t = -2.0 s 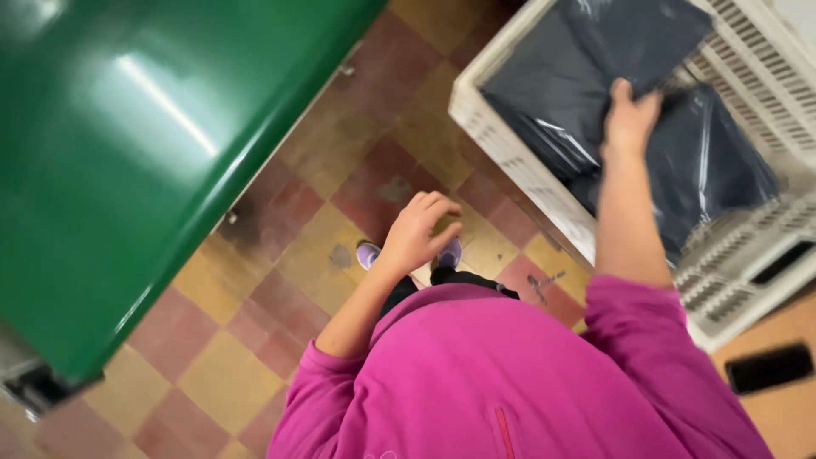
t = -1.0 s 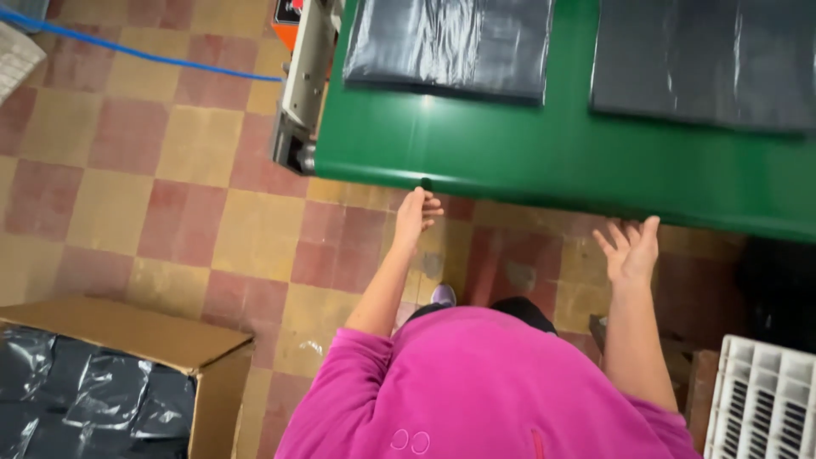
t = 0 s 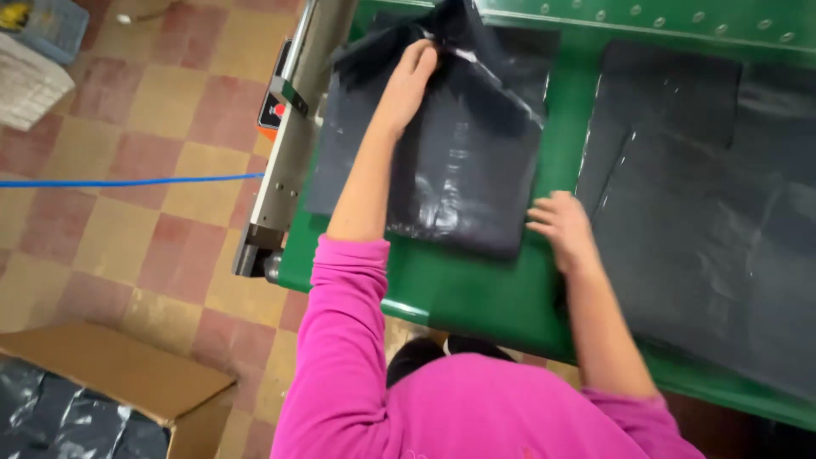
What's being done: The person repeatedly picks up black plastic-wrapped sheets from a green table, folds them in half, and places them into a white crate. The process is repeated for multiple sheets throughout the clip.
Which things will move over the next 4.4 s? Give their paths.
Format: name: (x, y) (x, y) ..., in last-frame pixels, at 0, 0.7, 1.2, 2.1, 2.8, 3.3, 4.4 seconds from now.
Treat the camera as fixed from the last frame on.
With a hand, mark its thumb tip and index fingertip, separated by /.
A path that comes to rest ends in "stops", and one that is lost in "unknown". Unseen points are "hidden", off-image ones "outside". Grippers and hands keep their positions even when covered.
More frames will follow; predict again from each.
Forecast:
glossy black plastic sheet: (436, 134) (466, 174) (458, 200) (440, 254) (450, 256) (470, 248) (419, 254)
left hand: (424, 54)/(430, 47) (346, 214)/(337, 213) (368, 265)/(342, 238) (330, 158)/(386, 175) (433, 227)/(427, 191) (371, 300)/(377, 278) (520, 251)/(525, 222)
right hand: (565, 201)/(552, 192) (540, 278)/(546, 282) (564, 263)/(580, 253) (551, 260)/(550, 269) (414, 240)/(436, 210) (424, 293)/(438, 251) (725, 293)/(734, 276)

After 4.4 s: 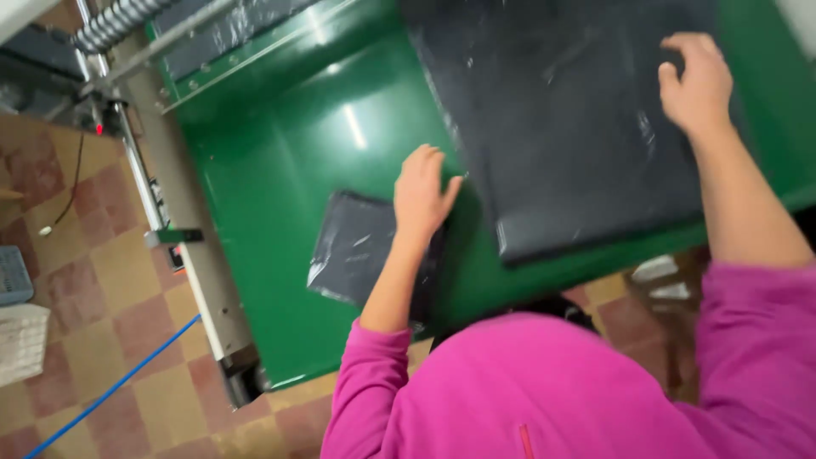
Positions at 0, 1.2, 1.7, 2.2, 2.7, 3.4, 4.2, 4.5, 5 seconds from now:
wide black plastic sheet: (580, 115) (598, 31) (589, 93) (571, 120) (639, 114) (670, 130) (477, 191) (475, 183) (508, 179)
left hand: (457, 179)/(439, 153) (508, 75)/(481, 52) (407, 97)/(471, 89) (518, 227)/(515, 202) (564, 75)/(573, 133) (613, 164)/(587, 160) (448, 168)/(397, 153) (454, 174)/(404, 159) (461, 150)/(445, 138)
right hand: (671, 74)/(670, 52) outside (711, 82)/(704, 81) (601, 200)/(589, 161) (671, 197)/(671, 202) (691, 155)/(700, 136) (512, 210)/(541, 163) (464, 248)/(460, 201) (498, 237)/(489, 193)

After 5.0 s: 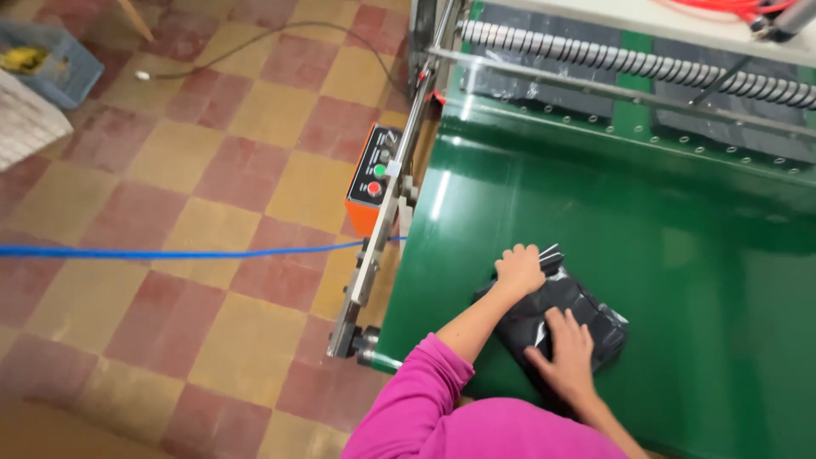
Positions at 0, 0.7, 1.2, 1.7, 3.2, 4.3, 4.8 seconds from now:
wide black plastic sheet: (557, 319) (576, 385) outside outside hidden hidden hidden
wide black plastic sheet: hidden hidden hidden hidden (693, 266) (669, 237) (669, 237)
left hand: (538, 273)/(531, 256) (624, 368)/(646, 351) outside (500, 432)/(497, 431) (478, 203)/(471, 197) (398, 239)/(389, 233) (414, 236)/(401, 212)
right hand: (526, 354)/(547, 315) (617, 401)/(633, 389) outside outside (811, 324)/(787, 311) (585, 195)/(602, 187) (562, 174)/(578, 147)

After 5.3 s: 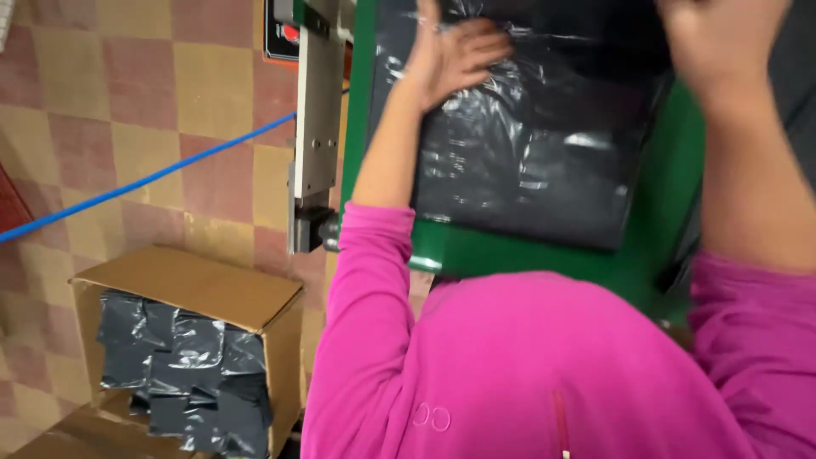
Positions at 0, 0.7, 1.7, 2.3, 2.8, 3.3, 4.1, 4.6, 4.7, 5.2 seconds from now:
glossy black plastic sheet: (523, 121) (498, 155) (471, 160) (432, 132) stops
wide black plastic sheet: (793, 128) (793, 128) (793, 128) (745, 144) (765, 64) (784, 85) (748, 147) (784, 180) (784, 179) (749, 227)
left hand: outside/(493, 20) (386, 203)/(396, 190) (495, 134)/(488, 112) (599, 93)/(584, 84) outside outside/(664, 5) (600, 213)/(597, 203) (738, 109)/(687, 127) (737, 125)/(703, 105) (640, 209)/(648, 190)
right hand: (684, 37)/(689, 20) (480, 246)/(485, 207) (734, 211)/(736, 196) outside outside outside (620, 225)/(643, 183) (761, 255)/(748, 249) (760, 255)/(742, 241) (741, 201)/(743, 166)

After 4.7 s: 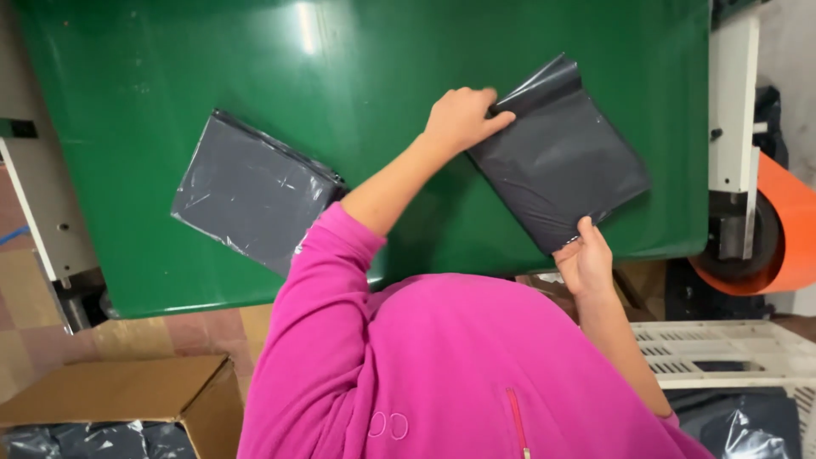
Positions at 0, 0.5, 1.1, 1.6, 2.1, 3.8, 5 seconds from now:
wide black plastic sheet: (558, 153) (526, 197) (283, 199) (321, 202) (464, 400) hidden hidden
left hand: (513, 118)/(489, 108) (413, 224)/(409, 206) (254, 164)/(211, 142) (286, 158)/(260, 149) (447, 396)/(466, 389) outside (375, 378)/(378, 367)
right hand: (587, 217)/(572, 208) (530, 182)/(528, 151) (332, 231)/(360, 186) (317, 273)/(323, 221) (465, 376)/(491, 344) unknown

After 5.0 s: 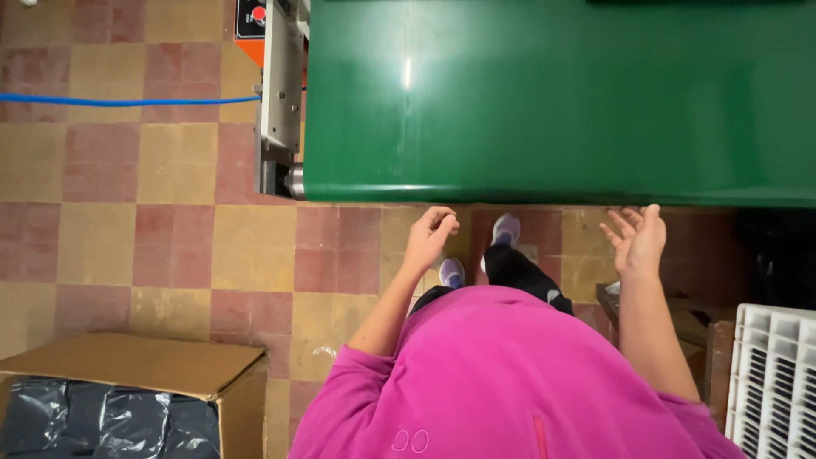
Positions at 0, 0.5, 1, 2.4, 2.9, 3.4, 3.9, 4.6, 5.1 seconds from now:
glossy black plastic sheet: hidden (427, 102) (395, 99) (441, 52) (446, 110) (441, 122) (429, 150) (455, 166) (419, 167)
wide black plastic sheet: hidden (696, 118) (675, 70) (646, 16) stops
left hand: (451, 219)/(454, 215) (413, 217)/(425, 217) (363, 86)/(369, 81) (325, 130)/(315, 133) (420, 81)/(410, 42) (333, 20)/(396, 35) (310, 131)/(294, 110) (385, 136)/(397, 153) (367, 128)/(349, 119)
right hand: (657, 205)/(640, 203) (678, 222)/(650, 213) (794, 43)/(766, 29) outside outside unknown

